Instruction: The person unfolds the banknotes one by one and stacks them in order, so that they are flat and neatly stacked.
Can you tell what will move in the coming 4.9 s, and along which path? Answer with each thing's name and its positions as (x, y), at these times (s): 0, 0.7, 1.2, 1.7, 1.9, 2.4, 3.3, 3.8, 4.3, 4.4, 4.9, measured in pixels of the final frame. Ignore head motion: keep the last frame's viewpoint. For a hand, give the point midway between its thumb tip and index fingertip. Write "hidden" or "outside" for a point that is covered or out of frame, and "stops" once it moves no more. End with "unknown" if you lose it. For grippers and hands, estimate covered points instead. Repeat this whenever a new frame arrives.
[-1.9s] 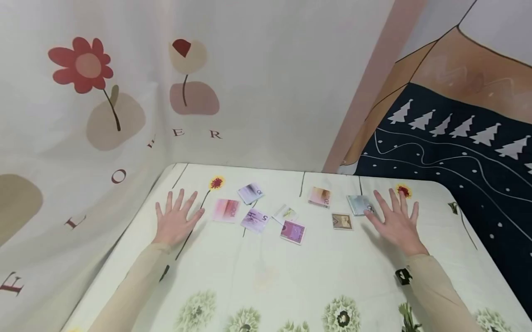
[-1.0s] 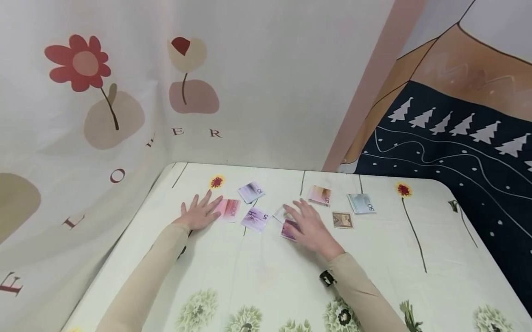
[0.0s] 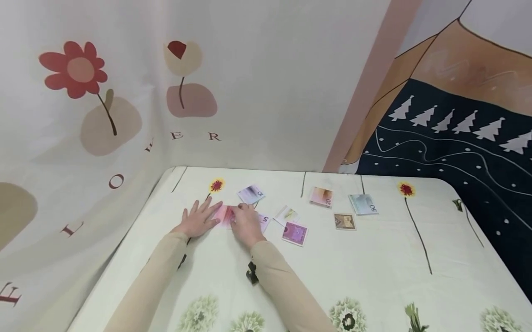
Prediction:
pink 100 banknote: (224, 215) (228, 218) (232, 221) (249, 211) (255, 208) (264, 210) (282, 218) (292, 222) (305, 227) (307, 228) (319, 234)
left hand: (213, 211) (215, 214) (215, 216) (225, 211) (233, 210) (244, 209) (270, 214) (284, 219) (293, 222) (294, 223) (298, 227)
right hand: (223, 215) (228, 219) (232, 217) (251, 209) (258, 206) (267, 214) (277, 220) (286, 224) (307, 224) (311, 225) (327, 229)

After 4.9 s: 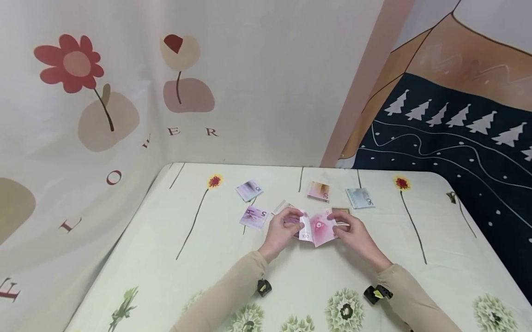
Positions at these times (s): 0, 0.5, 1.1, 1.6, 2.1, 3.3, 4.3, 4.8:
pink 100 banknote: (317, 228) (327, 230) (336, 234) (339, 242) (338, 242) (336, 243) (345, 243) (345, 243)
left hand: (297, 221) (301, 222) (307, 232) (308, 239) (308, 240) (306, 242) (320, 241) (332, 237)
right hand: (324, 223) (341, 226) (352, 234) (352, 241) (352, 241) (353, 240) (361, 197) (359, 199)

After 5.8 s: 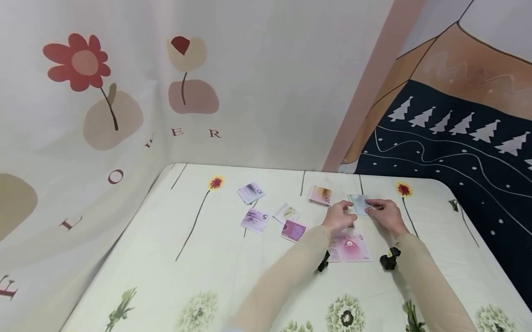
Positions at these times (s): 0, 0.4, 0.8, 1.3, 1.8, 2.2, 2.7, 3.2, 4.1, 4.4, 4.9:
blue-green 50 banknote: (357, 205) (358, 205) (358, 205) (361, 207) (364, 212) (364, 214) (359, 220) (352, 222) (339, 227) (334, 230) (332, 232)
left hand: (349, 211) (353, 211) (354, 210) (357, 211) (355, 213) (352, 211) (349, 218) (345, 216) (334, 228) (328, 230) (321, 231)
right hand: (361, 206) (361, 206) (360, 206) (361, 210) (362, 213) (356, 219) (353, 229) (348, 229) (334, 224) (329, 228) (329, 229)

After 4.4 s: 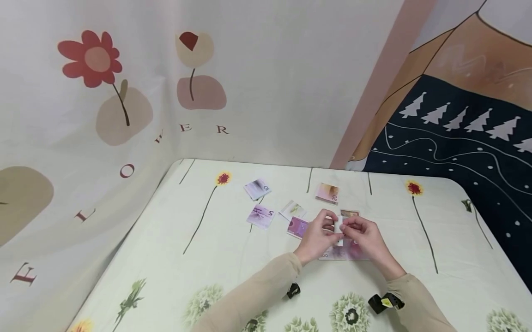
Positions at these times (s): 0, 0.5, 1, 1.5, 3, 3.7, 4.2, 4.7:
blue-green 50 banknote: (340, 229) (338, 231) (338, 232) (339, 232) (347, 243) stops
left hand: (334, 229) (327, 229) (317, 223) (314, 226) (316, 238) stops
right hand: (335, 227) (335, 228) (347, 224) (354, 226) (362, 237) (359, 239) stops

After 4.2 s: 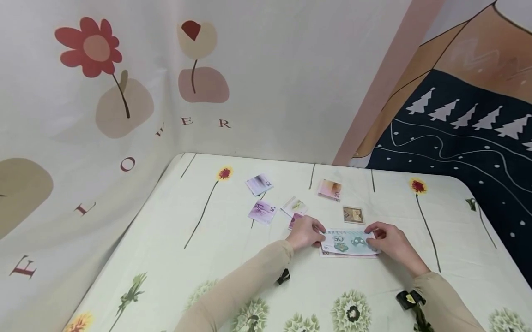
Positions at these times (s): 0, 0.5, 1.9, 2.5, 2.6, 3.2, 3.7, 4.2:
left hand: (318, 238) (318, 239) (316, 235) (303, 227) (301, 225) (288, 220) (284, 213) (293, 201)
right hand: (360, 238) (360, 238) (365, 235) (353, 227) (350, 226) (335, 218) (332, 201) (329, 191)

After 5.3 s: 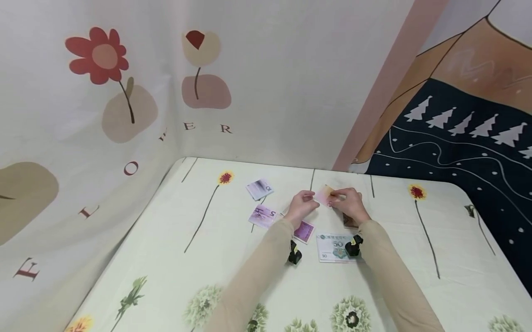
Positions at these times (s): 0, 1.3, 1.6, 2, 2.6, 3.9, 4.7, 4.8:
orange-pink 20 banknote: (323, 196) (322, 192) (323, 193) (323, 195) (317, 197) (319, 209) (323, 216) (324, 217)
left hand: (310, 199) (316, 193) (316, 192) (312, 196) (306, 195) (311, 207) (304, 207) (304, 208)
right hand: (324, 198) (323, 200) (323, 200) (321, 201) (313, 199) (314, 204) (328, 211) (331, 212)

